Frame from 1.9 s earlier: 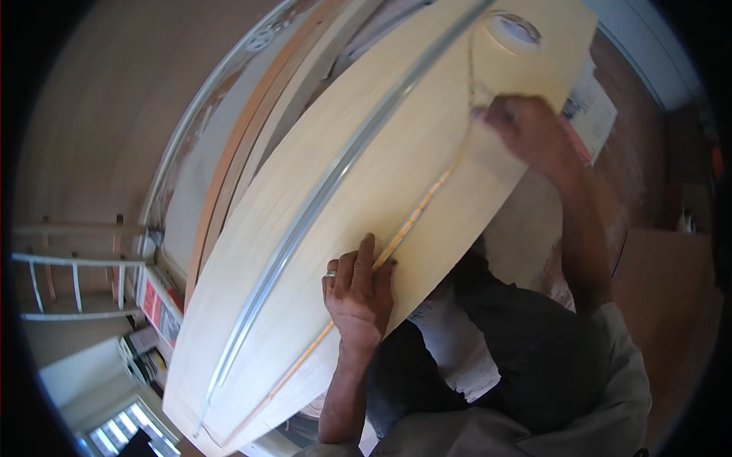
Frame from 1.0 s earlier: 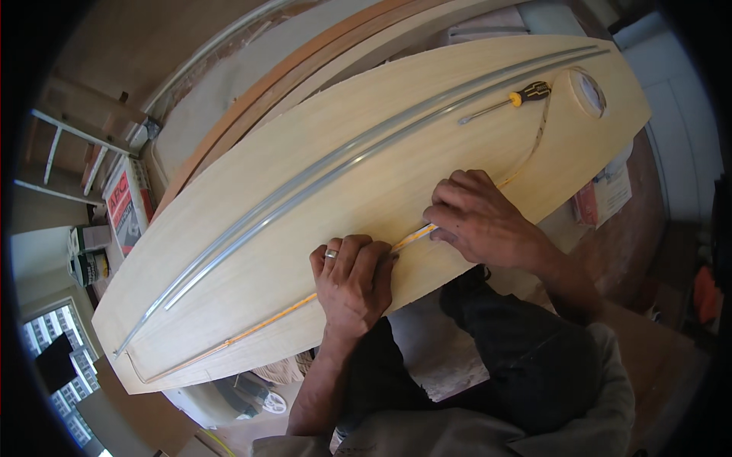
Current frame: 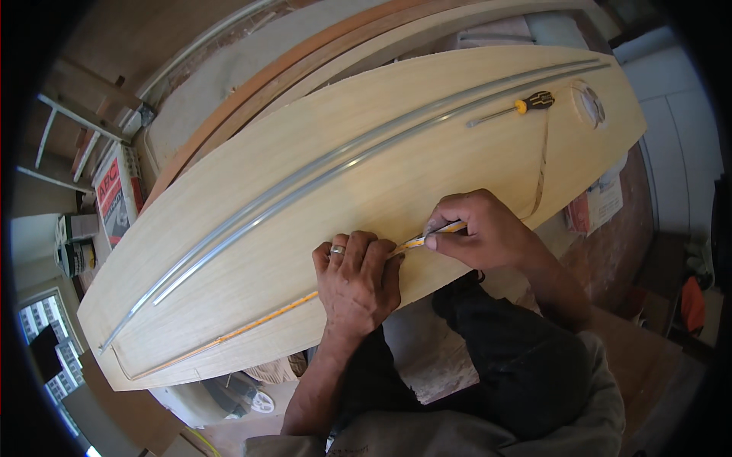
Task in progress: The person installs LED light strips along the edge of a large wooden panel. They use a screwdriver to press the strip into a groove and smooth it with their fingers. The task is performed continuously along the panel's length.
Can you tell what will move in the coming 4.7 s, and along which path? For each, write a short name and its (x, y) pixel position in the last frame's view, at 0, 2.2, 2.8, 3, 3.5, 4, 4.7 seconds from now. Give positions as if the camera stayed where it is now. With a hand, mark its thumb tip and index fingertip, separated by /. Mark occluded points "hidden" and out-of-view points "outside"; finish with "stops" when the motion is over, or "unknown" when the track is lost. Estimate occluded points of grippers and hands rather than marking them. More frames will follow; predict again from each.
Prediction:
yellow LED light strip: (409, 243) (418, 239) (419, 236) (421, 235) (440, 229) (428, 230) (420, 238)
black and yellow screwdriver: (516, 107) (516, 107) (516, 107) (516, 107) (514, 106) (563, 163) (504, 243)
left hand: (393, 258)/(388, 246) (404, 245)/(404, 238) (404, 245)/(403, 239) (405, 247)/(405, 237) (416, 241)/(413, 217) (454, 222)/(450, 213) (458, 221)/(460, 214)
right hand: (431, 244)/(437, 235) (436, 243)/(436, 232) (443, 238)/(434, 231) (447, 234)/(434, 227) (515, 115)/(499, 99) (558, 171)/(551, 150) (488, 261)/(456, 235)

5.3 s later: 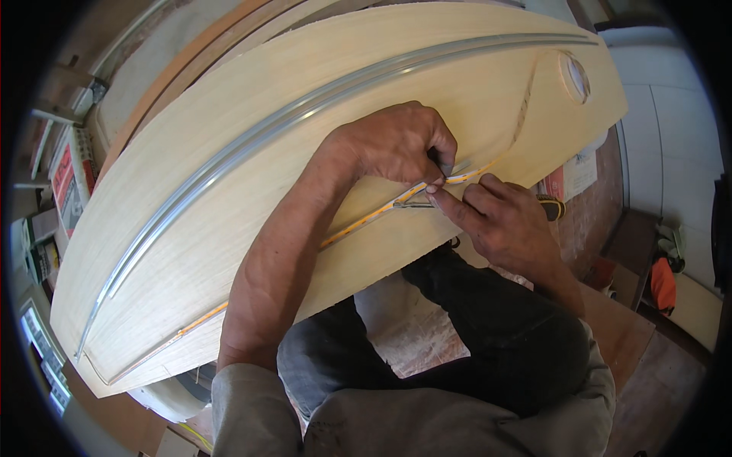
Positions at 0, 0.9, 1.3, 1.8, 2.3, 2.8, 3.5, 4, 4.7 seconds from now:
yellow LED light strip: (397, 201) (405, 200) (406, 198) (404, 195) (407, 204) (358, 236) (352, 236) stops
black and yellow screwdriver: (486, 208) (491, 198) (488, 206) (480, 175) (499, 187) (463, 203) (463, 248) (447, 239) (462, 234)
left hand: (438, 181)/(434, 177) (440, 176)/(441, 172) (444, 184)/(442, 178) (405, 181)/(401, 163) (374, 226)/(378, 214) (374, 340)/(380, 322) (319, 281)/(315, 260) (313, 270)/(313, 255) (309, 270)/(312, 257)
right hand: (466, 221)/(439, 189) (474, 216)/(445, 186) (451, 212)/(469, 193) (435, 172)/(434, 183) (447, 182)/(445, 195) (421, 202)/(426, 207) (446, 252)/(447, 236) (423, 247)/(415, 232) (435, 242)/(422, 224)

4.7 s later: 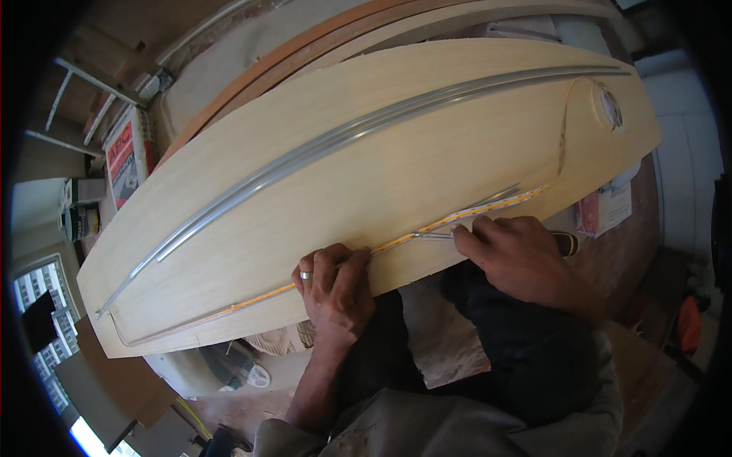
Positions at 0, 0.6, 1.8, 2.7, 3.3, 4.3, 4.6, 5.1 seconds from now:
yellow LED light strip: (400, 240) (408, 237) (439, 222) (442, 221) (456, 212) (447, 214) stops
black and yellow screwdriver: (500, 240) (513, 236) (523, 229) (524, 218) (526, 223) (531, 232) (497, 230) (493, 198)
left hand: (359, 266)/(365, 252) (362, 266)/(367, 252) (423, 239)/(425, 224) (420, 241)/(423, 225) (434, 229)/(434, 219) (426, 228)/(428, 215) (423, 232)/(418, 216) (419, 228)/(417, 220)
right hand: (476, 250)/(466, 232) (487, 247)/(482, 232) (503, 242)/(490, 221) (504, 235)/(491, 220) (502, 236)/(495, 222) (497, 237)/(503, 220) (476, 224)/(490, 212) (483, 201)/(493, 211)

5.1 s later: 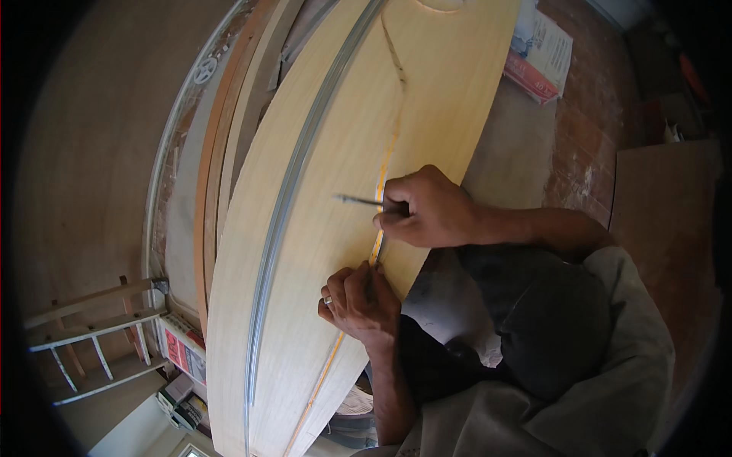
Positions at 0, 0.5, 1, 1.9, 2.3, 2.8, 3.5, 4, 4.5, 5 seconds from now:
yellow LED light strip: (376, 246) (377, 231) (380, 244) (385, 250) (385, 251) (388, 237) (391, 224) (380, 242) (370, 259) (375, 249)
black and yellow screwdriver: (395, 207) (399, 197) (424, 195) (463, 207) (463, 207) (463, 197) (366, 88) (352, 83) stops
left hand: (373, 269)/(364, 268) (370, 250)/(359, 236) (389, 222)/(388, 216) (403, 217)/(401, 206) (403, 217)/(401, 206) (398, 216)/(397, 208) (390, 241)/(378, 200) (377, 267)/(363, 255) (368, 282)/(355, 279) (370, 273)/(361, 279)
right hand: (387, 219)/(406, 215) (385, 211)/(402, 205) (399, 215)/(411, 210) (441, 235)/(422, 223) (441, 236)/(425, 225) (428, 237)/(418, 223) (366, 124)/(365, 119) (405, 222)/(407, 209) (395, 245)/(385, 233) (382, 231)/(394, 211)

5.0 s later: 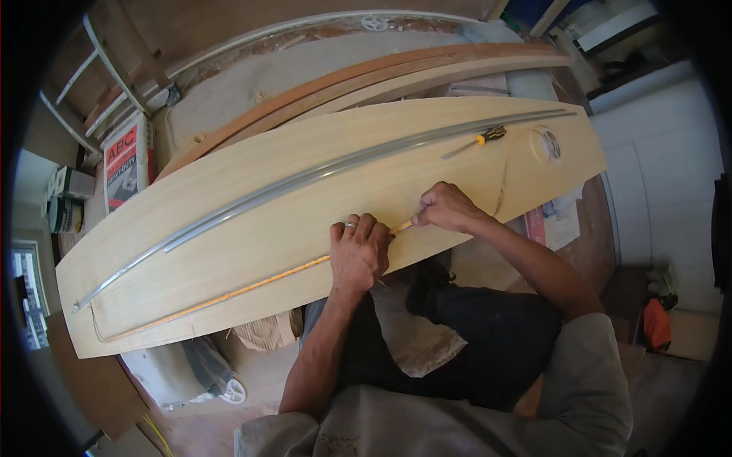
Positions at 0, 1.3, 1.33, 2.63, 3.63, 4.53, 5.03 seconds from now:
black and yellow screwdriver: (477, 141) (477, 141) (477, 141) (470, 143) (450, 207) (467, 211) (469, 210)
left hand: (391, 237)/(382, 235) (378, 233)/(374, 229) (377, 233)/(373, 229) (422, 211)/(419, 203) (400, 230)/(400, 223) stops
right hand: (415, 222)/(430, 218) (442, 201)/(454, 199) (441, 200)/(453, 198) (458, 162)/(462, 151) (442, 215)/(430, 200) (449, 224)/(429, 212) (445, 224)/(425, 213)

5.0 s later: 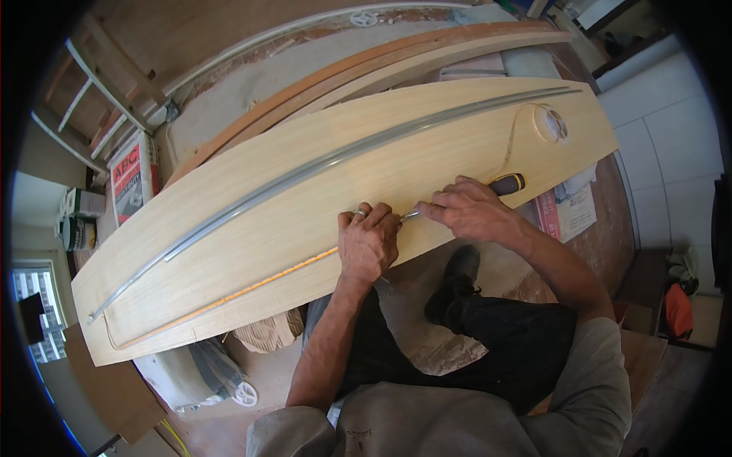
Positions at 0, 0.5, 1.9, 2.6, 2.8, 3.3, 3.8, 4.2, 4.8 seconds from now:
yellow LED light strip: (404, 218) (403, 217) (400, 217) (395, 219) (394, 221) (384, 220) (373, 225) (378, 225) (392, 222)
black and yellow screwdriver: (467, 199) (468, 198) (456, 197) (432, 200) (433, 200) (432, 191) (442, 179) (487, 194) (479, 211)
left hand: (396, 227)/(397, 223) (392, 227)/(392, 219) (391, 228)/(389, 223) (391, 228)/(390, 224) (387, 228)/(387, 220) (378, 217)/(381, 208) (386, 220)/(384, 211) (394, 219)/(399, 210) (424, 214)/(427, 209)
right hand: (443, 216)/(421, 206) (451, 217)/(426, 209) (419, 217)/(440, 208) (404, 217)/(418, 214) (403, 216)/(414, 212) (399, 218)/(407, 205) (403, 181)/(422, 182) (436, 159)/(455, 183) (446, 214)/(452, 209)

